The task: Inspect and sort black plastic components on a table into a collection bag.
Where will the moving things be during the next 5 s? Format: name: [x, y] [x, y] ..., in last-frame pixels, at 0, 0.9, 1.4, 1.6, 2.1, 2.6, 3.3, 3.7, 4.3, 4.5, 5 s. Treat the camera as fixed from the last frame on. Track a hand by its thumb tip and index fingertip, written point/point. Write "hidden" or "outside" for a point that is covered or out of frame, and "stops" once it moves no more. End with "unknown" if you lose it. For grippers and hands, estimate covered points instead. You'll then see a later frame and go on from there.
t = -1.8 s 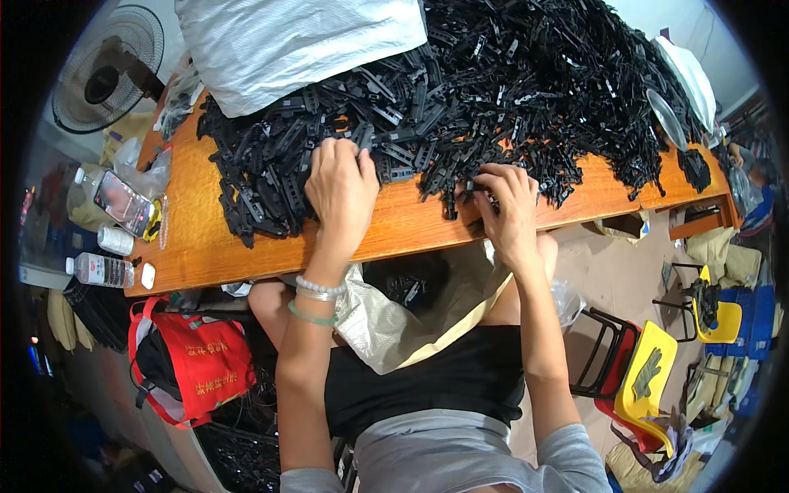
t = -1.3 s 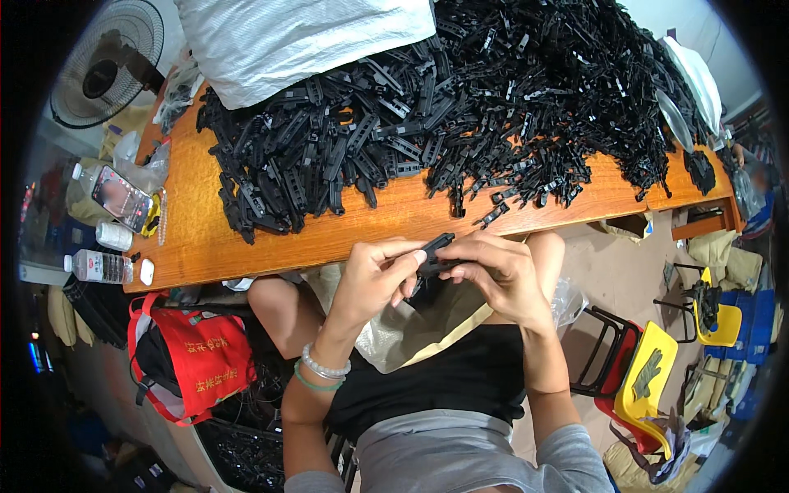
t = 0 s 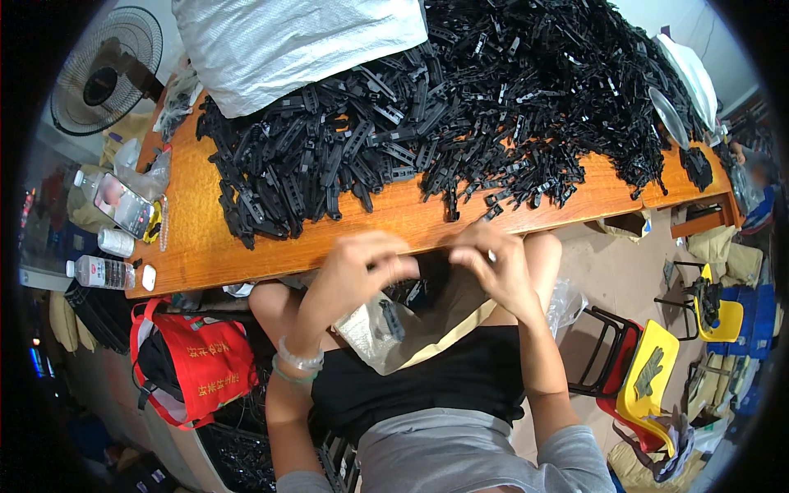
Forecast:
black plastic housing: hidden [411, 222] [411, 250] [413, 254] [425, 269] [428, 268] hidden hidden hidden hidden hidden
black plastic housing: hidden hidden hidden hidden hidden hidden hidden hidden [357, 147] [375, 203] [413, 256]
thin black plastic insert: hidden hidden hidden hidden hidden hidden hidden hidden hidden [439, 197] [417, 273]
left hand: [410, 268]/[404, 249] [400, 228]/[406, 213] [421, 267]/[423, 243] [415, 274]/[414, 242] [419, 289]/[418, 257] [422, 284]/[420, 256] [375, 172]/[389, 146] [381, 197]/[392, 170] [354, 145]/[351, 143] [367, 212]/[360, 207] [397, 256]/[411, 249]
right hand: [452, 258]/[457, 248] [440, 249]/[435, 221] [435, 259]/[432, 246] [431, 268]/[431, 244] [431, 279]/[432, 248] [431, 276]/[436, 252] [463, 177]/[449, 148] [450, 210]/[439, 185] [423, 212]/[421, 203] [450, 183]/[452, 172] [422, 277]/[424, 263]

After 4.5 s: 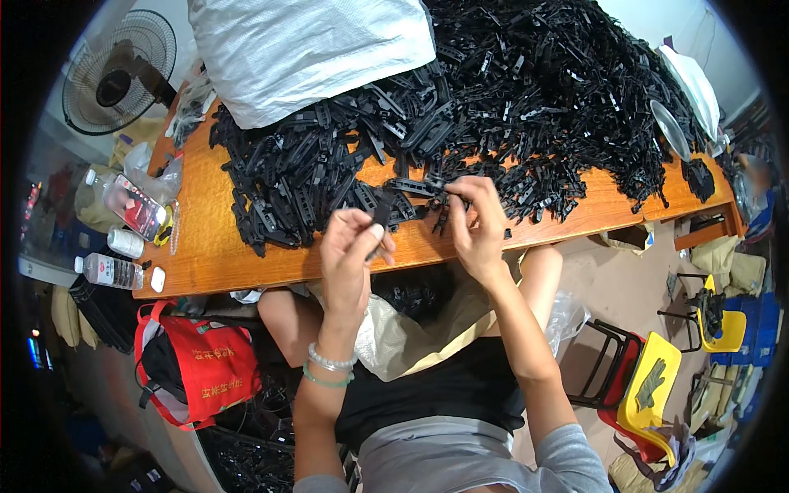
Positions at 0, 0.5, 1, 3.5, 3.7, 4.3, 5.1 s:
black plastic housing: [381, 217] [417, 268] [420, 273] hidden hidden hidden hidden
thin black plastic insert: [443, 212] [421, 284] hidden hidden hidden hidden hidden
black plastic housing: hidden hidden hidden [426, 290] [428, 295] [408, 317] hidden
black plastic housing: hidden hidden hidden [405, 211] [405, 211] [405, 211] [386, 207]
left hand: [374, 225]/[367, 220] [402, 268]/[415, 261] [405, 279]/[418, 266] [417, 304]/[415, 276] [421, 311]/[419, 283] [413, 289]/[408, 276] [394, 205]/[391, 204]
right hand: [452, 198]/[455, 188] [425, 288]/[427, 274] [428, 289]/[432, 279] [435, 299]/[435, 266] [433, 306]/[434, 273] [462, 252]/[457, 237] [476, 197]/[472, 182]

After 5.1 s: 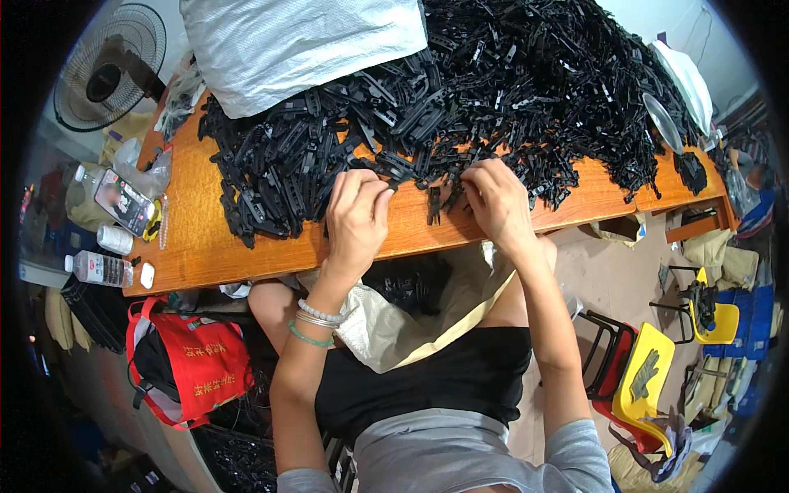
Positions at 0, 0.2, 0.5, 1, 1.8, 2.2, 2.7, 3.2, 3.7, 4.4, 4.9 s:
black plastic housing: [378, 195] [374, 194] [405, 211] [408, 247] [423, 287] [423, 286] hidden hidden hidden hidden hidden
thin black plastic insert: [454, 195] [455, 191] [422, 237] hidden hidden hidden hidden hidden hidden hidden hidden
black plastic housing: hidden hidden [398, 192] [398, 192] [398, 192] [398, 192] [401, 192] [392, 216] [419, 266] [420, 284] hidden
thin black plastic insert: [434, 205] [434, 205] [434, 205] [434, 205] [434, 205] [434, 205] [433, 196] [426, 232] [439, 269] hidden hidden
left hand: [386, 194]/[383, 192] [384, 192]/[377, 187] [395, 213]/[393, 214] [417, 269]/[413, 243] [419, 303]/[417, 274] [421, 305]/[416, 277] [406, 191]/[390, 193] [385, 215]/[386, 214] [425, 288]/[423, 257] [413, 302]/[410, 276] [365, 193]/[367, 186]
right hand: [469, 185]/[465, 170] [461, 193]/[464, 165] [434, 234]/[432, 218] [429, 255]/[428, 245] [426, 293]/[426, 270] [428, 292]/[427, 272] [421, 220]/[434, 210] [443, 239]/[444, 231] [432, 273]/[435, 260] [429, 295]/[429, 275] [436, 184]/[435, 178]

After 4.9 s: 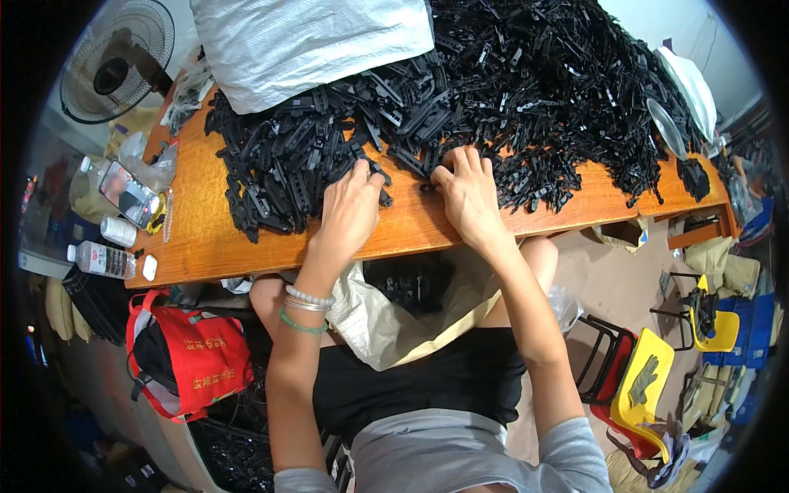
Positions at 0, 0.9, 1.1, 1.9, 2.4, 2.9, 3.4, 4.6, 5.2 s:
black plastic housing: [381, 194] [413, 236] [408, 244] [421, 293] hidden hidden hidden hidden hidden
thin black plastic insert: [432, 186] [418, 251] hidden hidden hidden hidden hidden hidden hidden
black plastic housing: hidden [381, 161] [381, 161] [387, 161] [390, 161] [377, 208] [398, 248] [425, 287] hidden
black plastic housing: [361, 203] [361, 203] [361, 203] [361, 203] [361, 203] [361, 203] [361, 203] [361, 203] [377, 215]
left hand: [372, 190]/[374, 183] [405, 245]/[409, 224] [411, 266]/[410, 241] [404, 279]/[403, 262] [384, 162]/[381, 158] [367, 205]/[368, 194] [391, 251]/[408, 241] [427, 300]/[426, 274] [369, 201]/[362, 202]
right hand: [442, 184]/[441, 178] [421, 254]/[421, 240] [421, 265]/[424, 242] [435, 281]/[434, 264] [464, 213]/[461, 205] [467, 216]/[466, 205] [460, 225]/[466, 200] [434, 293]/[439, 272] [442, 223]/[436, 207]

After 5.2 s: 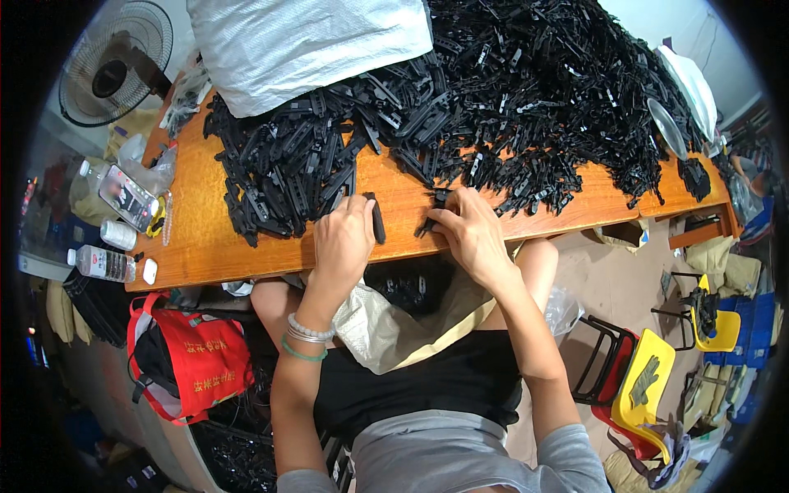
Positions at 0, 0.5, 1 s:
black plastic housing: [376, 219] [411, 225] [424, 256]
thin black plastic insert: [428, 223] [453, 242] [427, 270]
left hand: [368, 204]/[361, 206] [395, 234]/[397, 227] [409, 269]/[422, 251]
right hand: [442, 226]/[436, 210] [450, 248]/[451, 232] [440, 272]/[435, 259]

